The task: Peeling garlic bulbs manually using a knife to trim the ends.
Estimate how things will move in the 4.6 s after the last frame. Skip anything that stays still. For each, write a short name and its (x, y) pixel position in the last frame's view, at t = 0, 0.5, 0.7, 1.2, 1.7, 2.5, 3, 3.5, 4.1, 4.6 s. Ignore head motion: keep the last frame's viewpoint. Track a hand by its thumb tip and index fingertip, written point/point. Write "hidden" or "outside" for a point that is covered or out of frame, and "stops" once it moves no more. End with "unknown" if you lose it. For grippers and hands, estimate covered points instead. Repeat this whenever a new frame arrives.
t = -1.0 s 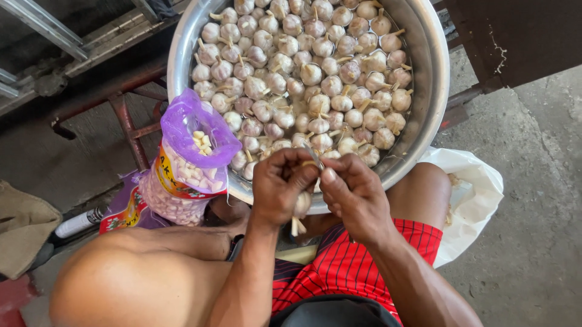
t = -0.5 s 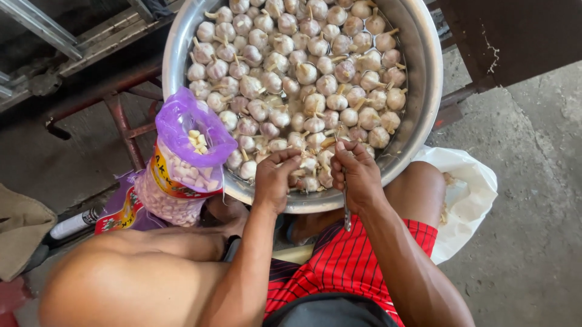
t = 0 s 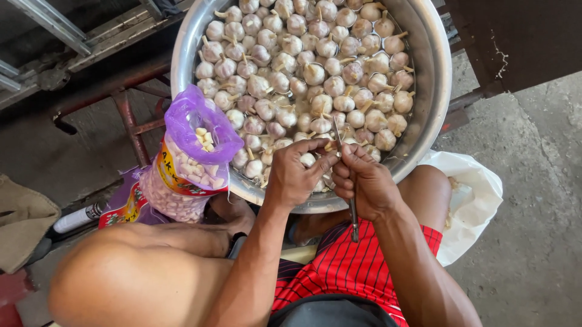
metal knife: (346, 180) (353, 176) (349, 168) (357, 169) (345, 174) (352, 174) (356, 176) (360, 180) (364, 182) (367, 175)
garlic bulb with stem: (306, 162) (287, 162) (290, 162) (290, 160) (286, 157) (306, 167) (304, 166) (313, 173) (323, 178) (310, 155)
small garlic clove: (328, 146) (313, 148) (316, 145) (322, 156) (319, 154) (331, 153) (335, 156) (337, 157) (348, 156) (342, 158)
left hand: (336, 157)/(327, 145) (309, 151)/(306, 147) (309, 150)/(306, 148) (320, 149)/(312, 146) (307, 152)/(301, 140) (328, 157)/(329, 161) (330, 159)/(333, 156) (333, 159)/(342, 163) (344, 169)/(351, 167) (332, 150)/(335, 150)
right hand: (344, 147)/(343, 153) (344, 139)/(333, 136) (313, 157)/(319, 149) (325, 161)/(326, 155) (329, 154)/(323, 153) (337, 156)/(338, 153) (339, 160)/(339, 154) (336, 166)/(340, 162) (348, 166)/(349, 161) (346, 162)/(351, 157)

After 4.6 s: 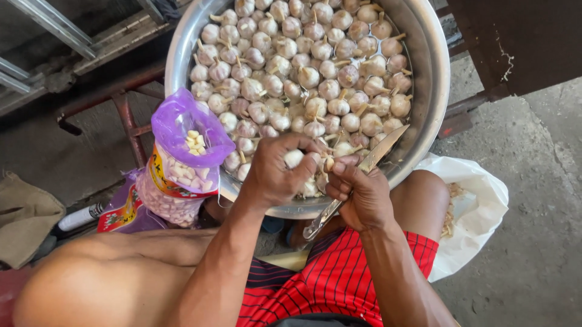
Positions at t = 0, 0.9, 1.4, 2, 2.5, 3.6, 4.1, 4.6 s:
metal knife: (356, 181) (354, 174) (363, 179) (360, 181) (364, 181) (364, 183) (370, 180) (361, 182)
garlic bulb with stem: (294, 160) (297, 176) (282, 164) (290, 170) (294, 174) (299, 182) (282, 173) (298, 183)
small garlic clove: (328, 163) (322, 159) (325, 166) (321, 164) (326, 169) (325, 167) (330, 170) (325, 175)
left hand: (316, 155)/(320, 155) (317, 163)/(317, 168) (302, 159)/(309, 151) (315, 170)/(317, 174) (315, 172)/(318, 174) (318, 165)/(320, 169) (305, 166)/(310, 165) (316, 172)/(315, 172)
right hand: (334, 167)/(340, 162) (326, 167)/(329, 158) (329, 168)/(333, 161) (326, 167)/(330, 160) (330, 175)/(334, 163) (331, 174)/(332, 161) (335, 171)/(342, 159) (332, 174)/(333, 169)

